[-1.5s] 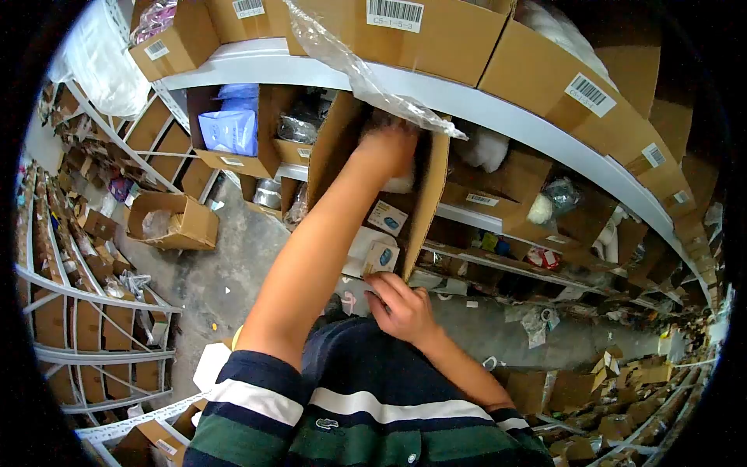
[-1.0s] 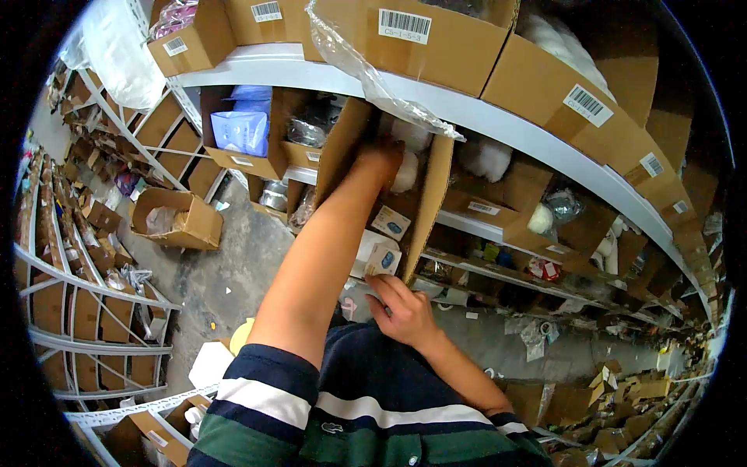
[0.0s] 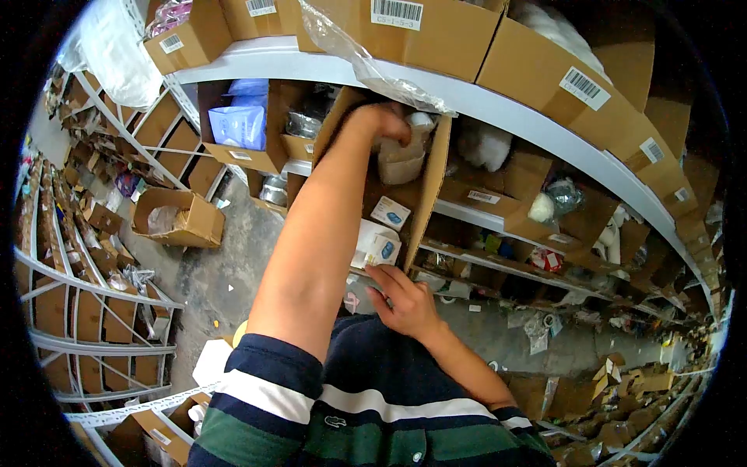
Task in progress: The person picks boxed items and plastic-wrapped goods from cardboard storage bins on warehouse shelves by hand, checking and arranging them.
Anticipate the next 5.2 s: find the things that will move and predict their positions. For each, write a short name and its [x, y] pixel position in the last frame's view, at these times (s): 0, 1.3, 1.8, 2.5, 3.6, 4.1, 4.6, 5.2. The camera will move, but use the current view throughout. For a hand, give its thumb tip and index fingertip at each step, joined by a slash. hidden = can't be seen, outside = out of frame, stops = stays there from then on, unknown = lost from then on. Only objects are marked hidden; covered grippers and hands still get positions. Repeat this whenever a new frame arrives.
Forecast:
plastic-wrapped white case: [400, 161] [403, 182] stops
plastic-wrapped white case: [420, 120] [401, 142] [406, 129] [398, 154] [411, 153] stops
left hand: [404, 150]/[399, 128] [424, 129]/[421, 75] [403, 136]/[405, 84] [387, 137]/[392, 121] [425, 72]/[421, 46] [434, 70]/[428, 44] [440, 67]/[433, 40] [437, 60]/[429, 31]

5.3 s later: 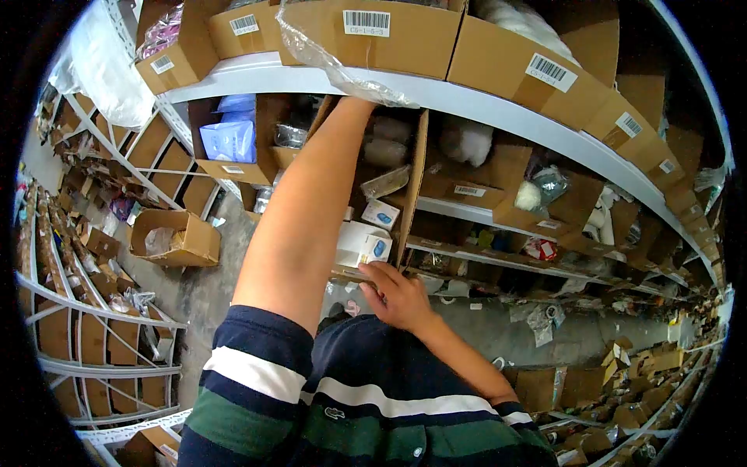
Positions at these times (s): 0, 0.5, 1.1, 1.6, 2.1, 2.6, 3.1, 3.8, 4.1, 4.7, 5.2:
plastic-wrapped white case: [385, 182] [385, 182] [385, 182] [385, 182] [385, 182] [385, 182] [385, 182] [385, 182] [385, 182] [395, 181] [387, 154]
plastic-wrapped white case: [385, 152] [385, 152] [385, 152] [385, 152] [385, 152] [385, 152] [385, 152] [394, 137] [392, 136] [384, 129] [384, 129]
left hand: [412, 63]/[403, 37] [409, 83]/[403, 54] [389, 70]/[389, 49] [388, 73]/[388, 54] [391, 77]/[391, 58] [393, 79]/[394, 60] [401, 77]/[404, 57] [384, 124]/[391, 107] [381, 137]/[383, 130] [392, 187]/[403, 157] [370, 140]/[378, 131]

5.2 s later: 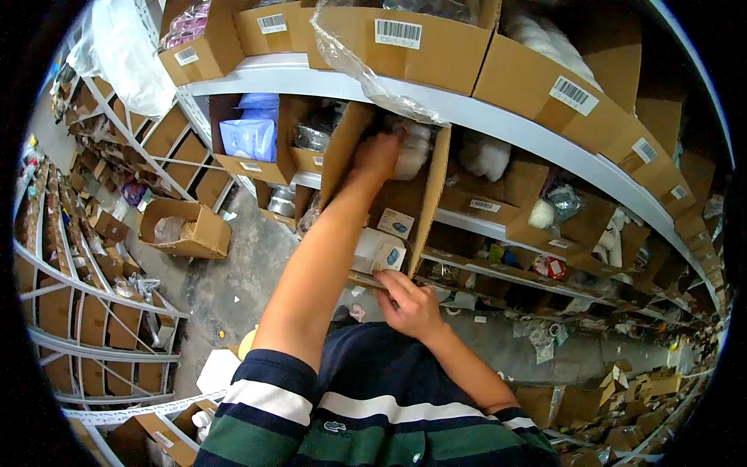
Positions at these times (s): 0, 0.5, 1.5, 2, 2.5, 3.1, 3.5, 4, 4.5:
long open cardboard bin: [385, 196] [385, 198] [385, 193] [386, 192] [389, 189] [390, 182] stops
plastic-wrapped white case: [368, 248] [368, 248] [368, 248] [368, 248] [368, 248] [368, 248] [375, 224] [415, 185] [415, 243]
left hand: [390, 148]/[398, 140] [391, 166]/[399, 147] [366, 236]/[386, 217] [384, 196]/[398, 182] [399, 149]/[403, 146] [394, 172]/[406, 161] [369, 220]/[392, 202] [370, 185]/[401, 166] [345, 218]/[383, 199]
right hand: [380, 292]/[379, 275] [380, 292]/[380, 275] [383, 277]/[384, 262] [383, 278]/[384, 263] [381, 279]/[382, 260] [386, 261]/[391, 238] [386, 262]/[390, 239] [397, 266]/[397, 244] [429, 276]/[431, 246]

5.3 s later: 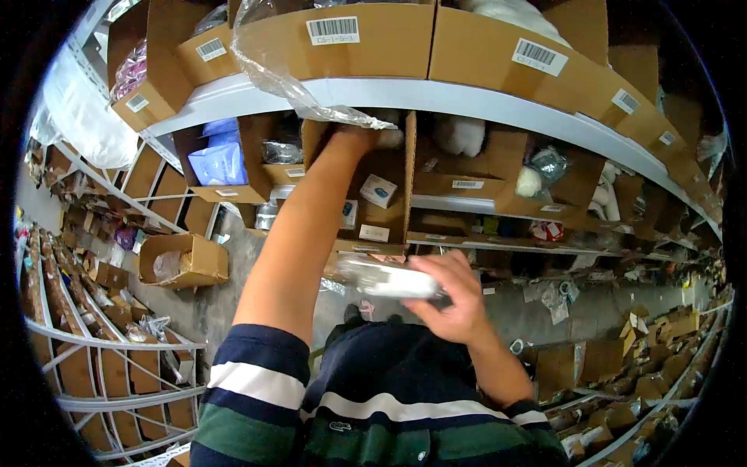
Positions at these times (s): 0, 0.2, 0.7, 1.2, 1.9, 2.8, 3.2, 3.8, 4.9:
small white box with blue picture: [377, 190] [377, 190] [377, 190] [377, 190] [377, 190] [369, 190] [376, 179] [384, 165] [384, 165]
small white box with blue picture: [348, 214] [348, 214] [348, 214] [348, 214] [348, 214] [348, 214] [348, 214] [341, 211] [378, 198]
plastic-wrapped white case: [388, 279] [365, 231] hidden hidden hidden [381, 139] stops
left hand: [390, 108]/[385, 84] [389, 92]/[388, 71] [403, 98]/[404, 87] [377, 139]/[380, 127] [312, 292]/[324, 280] [327, 281]/[336, 269] [327, 284]/[338, 269] [333, 289]/[344, 275] [314, 282]/[311, 259]
right hand: [409, 299]/[415, 260] [398, 254]/[396, 220] [373, 189]/[371, 172] [366, 136]/[369, 121] [371, 129]/[373, 118] [378, 195]/[375, 182] [383, 177]/[384, 176] [345, 229]/[348, 206] [374, 198]/[387, 190]

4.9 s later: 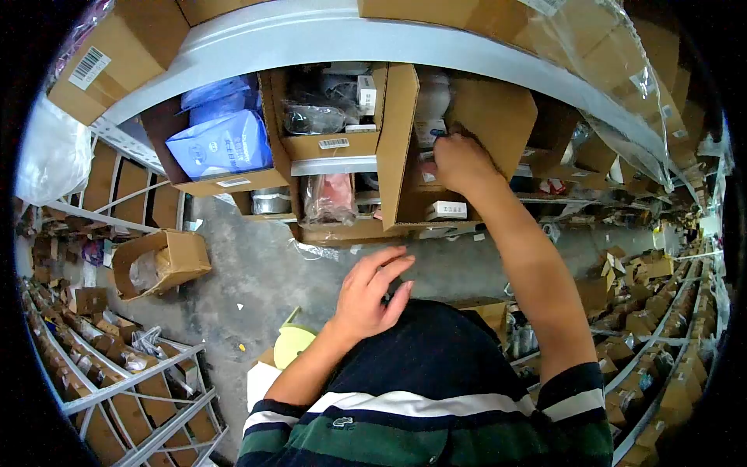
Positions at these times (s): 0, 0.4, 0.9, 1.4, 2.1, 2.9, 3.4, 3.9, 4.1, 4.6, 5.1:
small white box with blue picture: [427, 167] [426, 152] [440, 152] stops
small white box with blue picture: [447, 210] [447, 210] [437, 208] [467, 220] [466, 189] [448, 178] stops
left hand: [406, 284]/[407, 260] [408, 284]/[409, 263] [424, 285]/[433, 269] [453, 258]/[446, 208] [452, 211]/[451, 172] [440, 105]/[437, 122] [428, 191]/[423, 156] [469, 188]/[457, 183] [386, 131]/[373, 128] [365, 96]/[353, 83] [367, 91]/[355, 74]
right hand: [432, 169]/[443, 159] [437, 161]/[438, 151] [450, 204]/[434, 192] [488, 215]/[477, 188] [537, 234]/[531, 223] [540, 241]/[532, 236] [539, 243]/[530, 240] [523, 244]/[515, 241] [519, 243]/[511, 241] [512, 255]/[504, 251] [510, 258]/[502, 253]

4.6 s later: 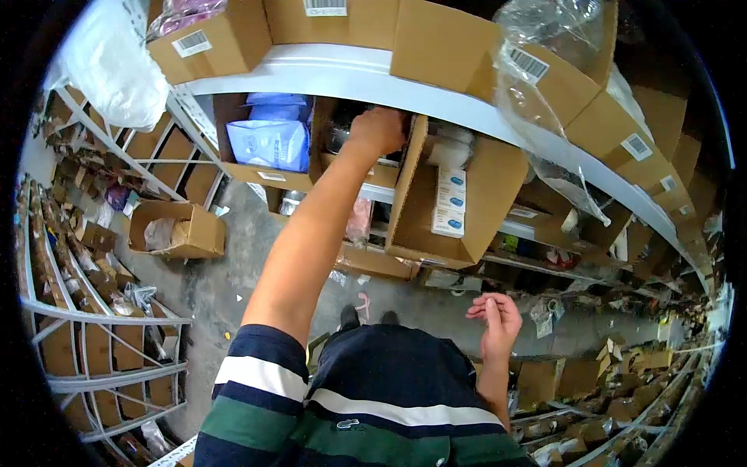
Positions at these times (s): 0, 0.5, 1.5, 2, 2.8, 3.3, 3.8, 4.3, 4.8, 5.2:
small white box with yellow picture: [402, 132] [401, 129] [380, 232] [425, 272] [462, 234] [452, 245] [445, 246] stops
small white box with yellow picture: [392, 162] [392, 162] [392, 162] [392, 162] hidden hidden hidden hidden [394, 159] [374, 140]
left hand: [396, 136]/[390, 123] [397, 131]/[392, 116] [359, 251]/[355, 215] [382, 310]/[381, 259] [442, 248]/[447, 217] [436, 248]/[438, 225] [383, 209]/[391, 193] [389, 162]/[388, 158] [390, 170]/[386, 151] [373, 139]/[365, 135]
right hand: [491, 299]/[485, 295] [489, 303]/[484, 297] [452, 292]/[442, 270] [449, 256]/[413, 256] [511, 272]/[479, 275] [499, 277]/[482, 276] [492, 277]/[479, 276] [488, 285]/[476, 283] [484, 296]/[472, 292] [483, 292]/[472, 289]

